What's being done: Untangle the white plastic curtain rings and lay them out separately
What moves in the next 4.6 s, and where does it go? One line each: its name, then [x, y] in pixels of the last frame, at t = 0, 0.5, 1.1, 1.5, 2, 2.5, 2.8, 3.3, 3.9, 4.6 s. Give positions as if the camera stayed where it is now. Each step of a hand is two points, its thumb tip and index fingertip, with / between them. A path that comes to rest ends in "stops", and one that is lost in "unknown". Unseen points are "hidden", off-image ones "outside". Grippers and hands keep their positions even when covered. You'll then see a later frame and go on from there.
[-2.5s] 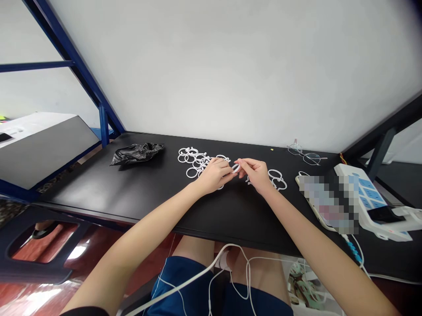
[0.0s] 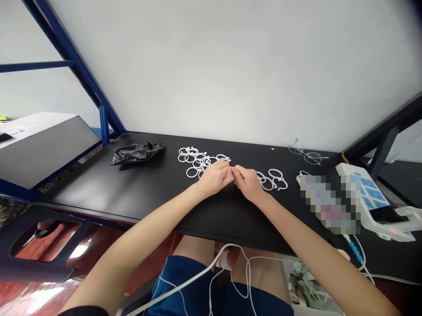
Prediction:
left hand: [232, 169]/[226, 180] [232, 169]/[226, 180] [233, 169]/[227, 180] [232, 169]/[226, 180] [232, 168]/[228, 178] [236, 171]/[232, 174] [236, 169]/[234, 171] [237, 170]/[234, 169] [232, 171]/[229, 171] [233, 173]/[228, 173]
right hand: [232, 169]/[237, 181] [232, 169]/[238, 182] [232, 169]/[237, 182] [232, 170]/[237, 182] [234, 168]/[237, 181] [238, 164]/[237, 176] [245, 158]/[240, 170] [244, 158]/[239, 164] [240, 163]/[239, 167] [240, 166]/[240, 170]

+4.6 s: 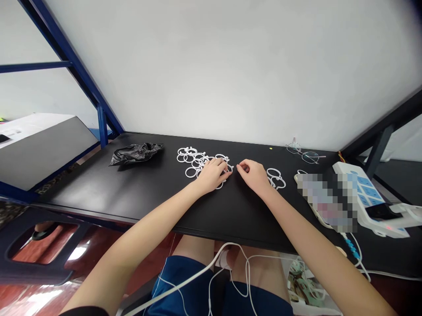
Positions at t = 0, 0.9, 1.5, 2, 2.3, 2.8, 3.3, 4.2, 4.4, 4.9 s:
white plastic curtain ring: hidden hidden [252, 164] [245, 163] [241, 164] [235, 166] [233, 166] [230, 166] stops
left hand: [231, 173]/[226, 173] [231, 172]/[227, 172] [231, 171]/[228, 172] [235, 173]/[233, 168] [234, 174]/[234, 168] [234, 171]/[234, 171] [233, 169]/[230, 173] [231, 168]/[230, 171] [231, 167]/[230, 170] [231, 172]/[235, 162]
right hand: [238, 166]/[239, 170] [248, 170]/[238, 161] [249, 165]/[242, 154] [245, 170]/[236, 154] [243, 168]/[233, 156] [237, 165]/[234, 166] [237, 165]/[231, 167] [234, 167]/[227, 166] [232, 169]/[226, 165] [234, 165]/[232, 164]

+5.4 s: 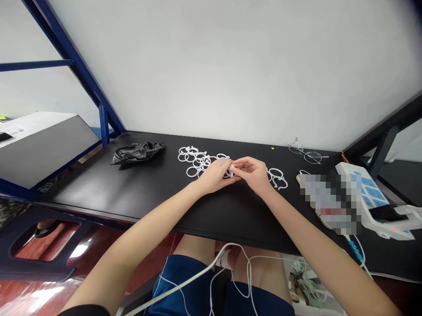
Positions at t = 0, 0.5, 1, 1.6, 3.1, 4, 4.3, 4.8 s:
left hand: [240, 178]/[236, 170] [235, 167]/[229, 170] [229, 171]/[222, 176] [229, 172]/[221, 178] [233, 169]/[229, 170] stops
right hand: [231, 169]/[234, 165] [233, 166]/[234, 163] [229, 172]/[228, 171] [229, 174]/[229, 173] [231, 169]/[231, 168] [242, 162]/[242, 160] [244, 168]/[248, 162] [248, 168]/[241, 163]

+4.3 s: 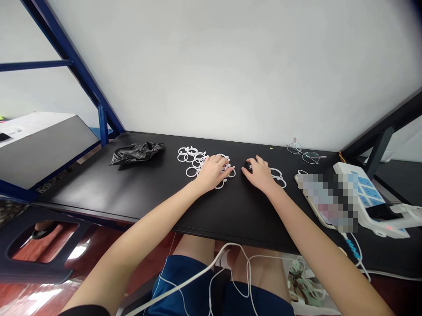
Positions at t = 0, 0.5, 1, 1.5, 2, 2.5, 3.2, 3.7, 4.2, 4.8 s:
white plastic curtain ring: hidden hidden [250, 164] [251, 164] [251, 161] [264, 158] [243, 163] [241, 165] [241, 162] [235, 158]
white plastic curtain ring: hidden hidden hidden [249, 172] [249, 170] [259, 166] [241, 169] [238, 173] [236, 169] [225, 153]
left hand: [232, 168]/[228, 166] [232, 170]/[228, 168] [231, 173]/[227, 169] [231, 173]/[228, 169] [232, 173]/[228, 170] [232, 171]/[228, 170] [238, 172]/[238, 165] [234, 171]/[236, 169] [232, 164]/[230, 165] [223, 155]/[219, 157]
right hand: [243, 168]/[247, 162] [247, 168]/[240, 163] [245, 165]/[240, 160] [246, 161]/[241, 159] [251, 154]/[252, 153] [268, 148]/[270, 148] [247, 156]/[247, 151] [245, 158]/[246, 153] [247, 156]/[248, 152] [244, 159]/[245, 155]

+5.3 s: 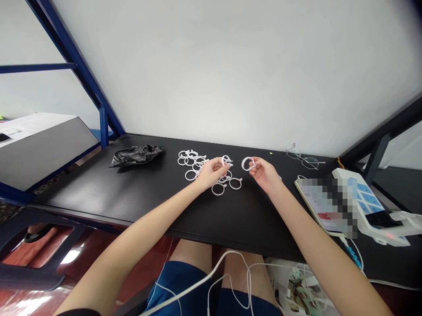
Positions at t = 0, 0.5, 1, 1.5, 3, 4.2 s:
white plastic curtain ring: [248, 163] [251, 178] [249, 188] [240, 198] [254, 177] [235, 176]
white plastic curtain ring: [226, 162] [227, 175] [218, 178] [218, 180] hidden hidden
left hand: [232, 166]/[224, 169] [232, 171]/[233, 174] [224, 166]/[228, 168] [223, 166]/[228, 165] [237, 185]/[233, 187] [231, 176]/[235, 170]
right hand: [253, 163]/[253, 159] [243, 162]/[237, 166] [237, 177]/[230, 178] [224, 190]/[221, 187] [247, 166]/[248, 168] [235, 171]/[233, 168]

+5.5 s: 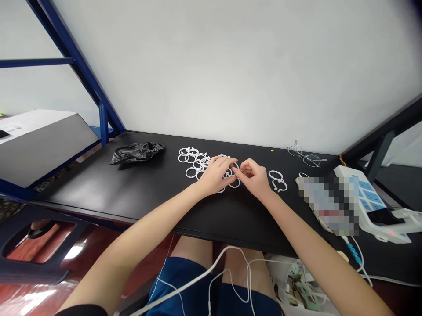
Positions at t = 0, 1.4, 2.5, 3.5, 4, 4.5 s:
left hand: [235, 174]/[239, 163] [231, 172]/[232, 168] [230, 172]/[234, 165] [227, 173]/[231, 170] stops
right hand: [233, 170]/[242, 173] [234, 174]/[233, 172] [235, 171]/[234, 171] [233, 172]/[232, 172] [233, 170]/[233, 169] [234, 171]/[235, 168]

